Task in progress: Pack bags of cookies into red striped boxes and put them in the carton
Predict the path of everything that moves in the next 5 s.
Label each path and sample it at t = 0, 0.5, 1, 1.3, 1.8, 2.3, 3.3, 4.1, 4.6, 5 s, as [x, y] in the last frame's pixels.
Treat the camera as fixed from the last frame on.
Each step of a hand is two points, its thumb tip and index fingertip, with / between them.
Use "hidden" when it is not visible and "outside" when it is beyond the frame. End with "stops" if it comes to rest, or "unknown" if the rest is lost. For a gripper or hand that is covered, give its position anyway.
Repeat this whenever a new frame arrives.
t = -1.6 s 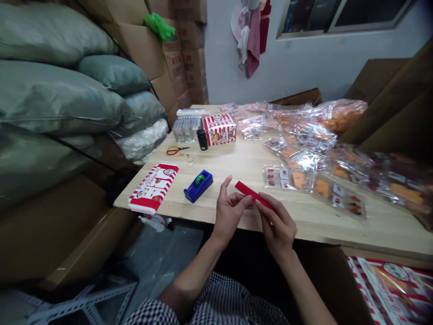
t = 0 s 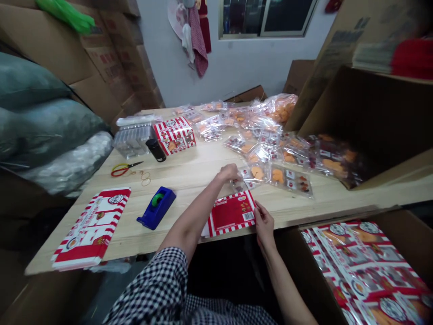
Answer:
red striped box: [230, 214] [228, 218] [227, 216] [226, 221] [226, 223] [221, 221] [213, 218] [209, 220] [215, 241] [224, 296]
clear bag of cookies: [252, 174] [183, 187] [171, 249] [169, 253] [188, 240] [188, 232] [207, 217] [203, 218] [211, 229] hidden
left hand: [244, 180]/[239, 171] [175, 191]/[173, 182] [166, 243]/[171, 227] [167, 246]/[175, 235] [195, 223]/[196, 214] [195, 229]/[195, 235] [194, 217]/[202, 209] [192, 213]/[202, 205] [199, 220]/[206, 215] [212, 256]/[214, 249]
right hand: [256, 208]/[255, 201] [236, 219]/[245, 194] [228, 236]/[216, 198] [229, 241]/[212, 203] [226, 243]/[210, 208] [220, 240]/[207, 205] [232, 206]/[229, 198] [225, 207]/[225, 206] [232, 218]/[225, 209] [243, 253]/[238, 241]

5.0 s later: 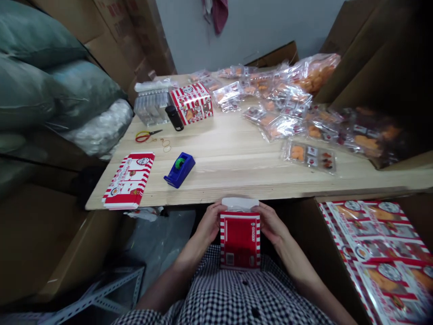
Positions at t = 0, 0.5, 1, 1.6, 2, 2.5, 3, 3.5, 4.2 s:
red striped box: [240, 237] [243, 234] [242, 238] [243, 232] [241, 234] [240, 237] [244, 237] [241, 183] [231, 184]
left hand: [230, 209]/[232, 204] [226, 205]/[235, 204] [233, 210]/[238, 207] [240, 203]/[244, 202] [236, 206]/[242, 205] [233, 217]/[241, 210] [169, 174]/[168, 176] [172, 176]/[169, 181] [167, 184]/[169, 185]
right hand: [258, 209]/[254, 200] [260, 207]/[249, 205] [257, 211]/[249, 210] [251, 204]/[245, 200] [252, 205]/[243, 205] [251, 218]/[242, 210] [253, 213]/[249, 209] [257, 174]/[257, 166] [242, 179]/[239, 172]

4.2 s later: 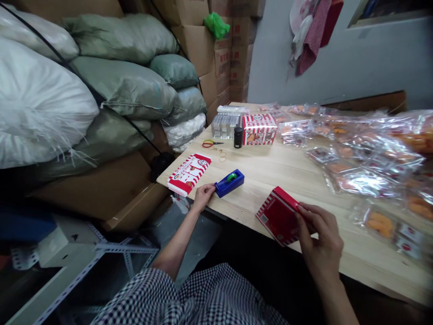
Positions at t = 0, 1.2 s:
left hand: [216, 188]/[216, 190] [283, 207]/[271, 207]

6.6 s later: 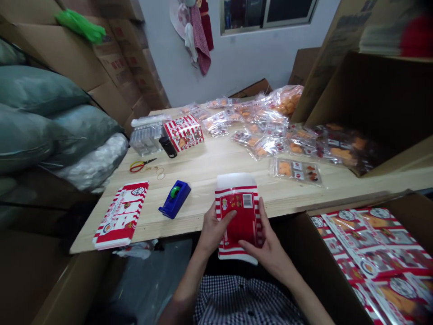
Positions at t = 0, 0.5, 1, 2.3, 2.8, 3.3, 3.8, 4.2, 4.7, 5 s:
red striped box: [238, 218] [241, 232] [240, 236] [236, 253] [237, 259] [240, 262] [239, 259] [239, 266] [237, 262] [241, 249]
left hand: [235, 212]/[232, 204] [233, 227]/[233, 204] [225, 219]/[214, 198] [222, 213]/[224, 204] [222, 221]/[228, 216] [229, 230]/[232, 218] [228, 223]/[234, 223] [227, 244]/[234, 231] [167, 204]/[167, 206] [167, 205]/[166, 211]
right hand: [243, 236]/[263, 198] [250, 231]/[248, 216] [245, 226]/[244, 214] [245, 211]/[244, 202] [246, 218]/[245, 217] [245, 227]/[243, 225] [242, 222]/[237, 222] [247, 240]/[238, 231] [244, 234]/[239, 228] [252, 224]/[247, 215]

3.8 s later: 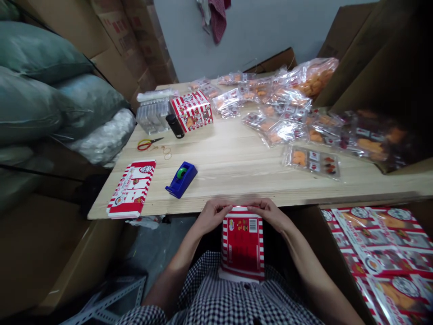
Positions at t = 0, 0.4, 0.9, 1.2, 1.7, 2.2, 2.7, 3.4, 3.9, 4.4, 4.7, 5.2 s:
red striped box: [242, 243] [242, 250] [238, 246] [243, 235] [238, 212] [258, 196] [235, 183] [239, 209] [238, 203] [229, 181] [230, 182] [221, 178]
clear bag of cookies: [313, 162] [313, 162] [313, 162] [313, 162] [313, 162] [313, 162] [313, 162] [313, 162] [313, 162] [313, 162] [316, 159] [258, 176]
left hand: [233, 208]/[239, 209] [231, 228]/[239, 216] [173, 184]/[172, 185] [172, 185]/[172, 190] [165, 194]/[169, 195] [161, 197]/[163, 199] [236, 182]/[215, 165] [232, 187]/[233, 183] [228, 198]/[233, 195] [220, 174]/[220, 171] [220, 175]/[218, 167] [242, 191]/[239, 177]
right hand: [248, 209]/[243, 208] [252, 227]/[243, 217] [248, 220]/[243, 214] [259, 212]/[254, 203] [264, 185]/[264, 177] [286, 185]/[288, 171] [246, 194]/[240, 184] [257, 189]/[247, 176] [260, 177]/[256, 175] [276, 168]/[277, 156] [292, 151]/[296, 147] [292, 166]/[284, 167]

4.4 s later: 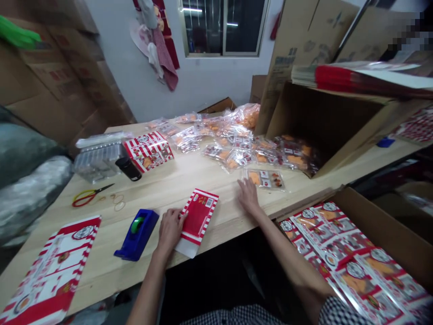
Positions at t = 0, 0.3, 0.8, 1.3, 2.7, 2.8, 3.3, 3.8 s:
red striped box: [197, 219] [197, 220] [183, 222] [193, 223] [211, 235] [210, 235] [204, 239] [184, 235]
clear bag of cookies: [265, 180] [266, 178] [221, 208] [118, 285] [174, 274] [175, 271] [167, 265] [179, 222]
left hand: [186, 214]/[186, 210] [186, 215]/[183, 206] [206, 231]/[203, 214] [103, 312]/[100, 303] [169, 278]/[166, 277] [178, 267]/[174, 268] [159, 268]/[162, 263] [167, 236]/[164, 215]
right hand: [239, 193]/[237, 181] [247, 175]/[250, 171] [244, 194]/[239, 195] [213, 225]/[180, 215] [220, 254]/[195, 229] [220, 254]/[194, 229] [210, 259]/[189, 231] [189, 252]/[205, 203]

